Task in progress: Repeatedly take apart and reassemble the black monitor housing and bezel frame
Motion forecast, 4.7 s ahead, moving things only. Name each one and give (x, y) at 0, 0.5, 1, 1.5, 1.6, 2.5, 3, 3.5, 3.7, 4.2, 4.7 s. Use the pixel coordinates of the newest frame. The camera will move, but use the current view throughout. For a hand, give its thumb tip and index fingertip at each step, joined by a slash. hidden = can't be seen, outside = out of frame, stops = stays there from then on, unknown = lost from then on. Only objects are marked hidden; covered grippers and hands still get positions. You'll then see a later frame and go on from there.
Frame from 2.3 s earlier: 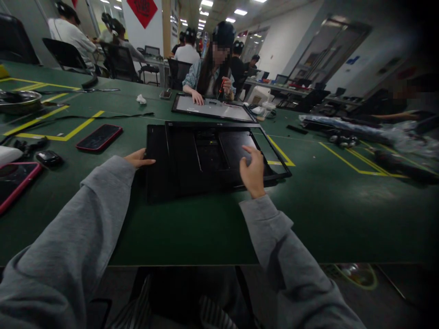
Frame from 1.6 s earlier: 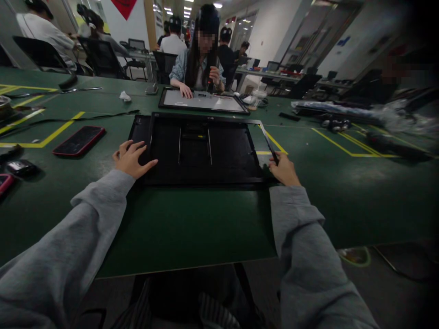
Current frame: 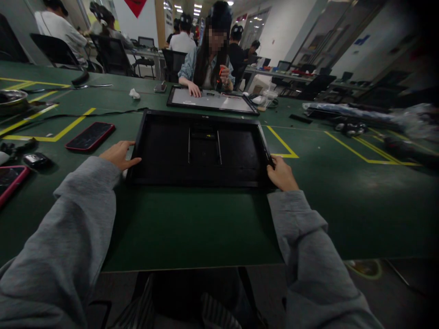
black monitor bezel frame: (202, 149) (202, 150) (202, 151) (203, 151) (203, 151) (202, 151) (203, 151) (203, 151) (203, 151) (203, 151) (213, 116)
right hand: (268, 166)/(268, 156) (267, 167)/(269, 159) (266, 162)/(268, 156) (266, 162)/(268, 154) (266, 162)/(268, 154) (266, 162)/(268, 154) (266, 162)/(268, 154) (266, 162)/(268, 154) (266, 162)/(268, 154) (266, 162)/(268, 154) (289, 151)/(305, 136)

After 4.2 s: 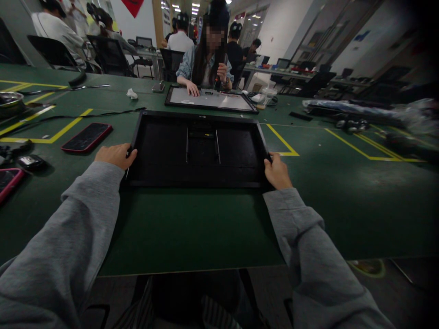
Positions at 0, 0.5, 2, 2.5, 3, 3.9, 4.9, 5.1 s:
black monitor back housing: (200, 152) (200, 151) (200, 151) (202, 149) (219, 150) (264, 141) (301, 137) (300, 137)
black monitor bezel frame: (200, 150) (209, 113) (200, 149) (202, 147) (219, 148) (264, 139) (300, 135) (300, 135)
left hand: (137, 151)/(130, 151) (123, 132)/(116, 120) unknown
right hand: (265, 160)/(267, 153) (289, 149)/(305, 133) (266, 158)/(267, 151) (268, 156)/(268, 148) (245, 150)/(246, 141) (216, 163)/(211, 151) (265, 156)/(269, 154) (262, 157)/(269, 156)

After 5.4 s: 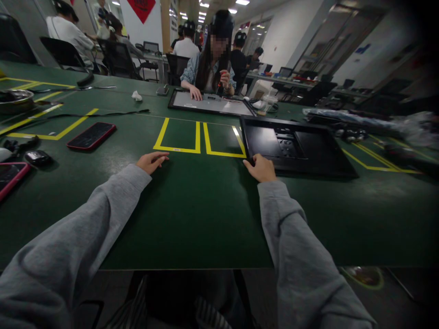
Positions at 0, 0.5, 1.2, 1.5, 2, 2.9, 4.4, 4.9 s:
black monitor back housing: (293, 148) (250, 162) (245, 161) (227, 161) (216, 151) (211, 150) stops
black monitor bezel frame: (293, 146) (251, 160) (245, 159) (227, 159) (216, 149) (219, 122) (210, 148) (212, 147)
left hand: (165, 158)/(169, 154) (176, 160)/(173, 151) (182, 168)/(178, 156) (161, 160)/(161, 151) (156, 158)/(154, 148) (147, 146)/(142, 128) unknown
right hand: (244, 161)/(250, 161) (181, 194)/(181, 178) (181, 189)/(179, 184) (182, 190)/(179, 179) (201, 183)/(205, 162) (291, 155)/(294, 148) (273, 166)/(275, 162) (227, 161)/(232, 146)

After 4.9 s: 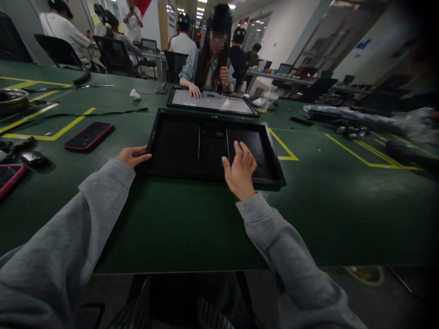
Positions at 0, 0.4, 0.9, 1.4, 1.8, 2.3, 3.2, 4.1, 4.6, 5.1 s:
black monitor back housing: (213, 148) (220, 148) (259, 156) (311, 152) (323, 156) (323, 156) (323, 155) (233, 159) (201, 154) (200, 148)
black monitor bezel frame: (213, 146) (220, 146) (258, 154) (311, 150) (331, 151) (340, 155) (342, 155) (250, 159) (226, 154) (217, 148)
right hand: (228, 160)/(233, 144) (215, 164)/(218, 149) (203, 177)/(196, 151) (261, 159)/(267, 152) (282, 155)/(289, 157) (292, 158)/(300, 158) (278, 162)/(277, 154) (211, 176)/(199, 169) (268, 164)/(271, 156) (277, 175)/(282, 166)

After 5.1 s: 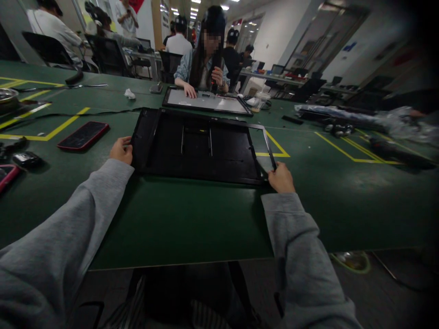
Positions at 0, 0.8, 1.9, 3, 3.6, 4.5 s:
black monitor bezel frame: (213, 146) (195, 140) (205, 99) (195, 137) stops
right hand: (270, 171)/(274, 162) (255, 159)/(257, 150) (274, 147)/(283, 135) (256, 154)/(256, 148) stops

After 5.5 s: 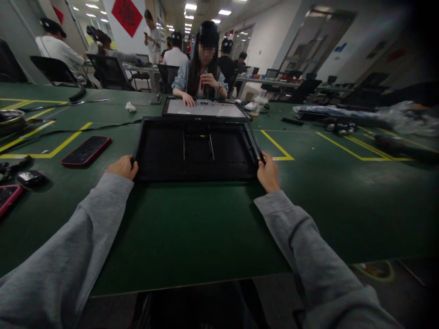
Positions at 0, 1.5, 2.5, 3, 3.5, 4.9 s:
left hand: (137, 163)/(134, 157) (137, 163)/(131, 157) (147, 162)/(140, 155) (144, 164)/(139, 154) (143, 185)/(140, 169) (137, 168)/(140, 174)
right hand: (259, 161)/(260, 152) (257, 163)/(258, 153) (261, 164)/(261, 155) (262, 164)/(263, 154) (261, 177)/(257, 173) (268, 176)/(265, 176)

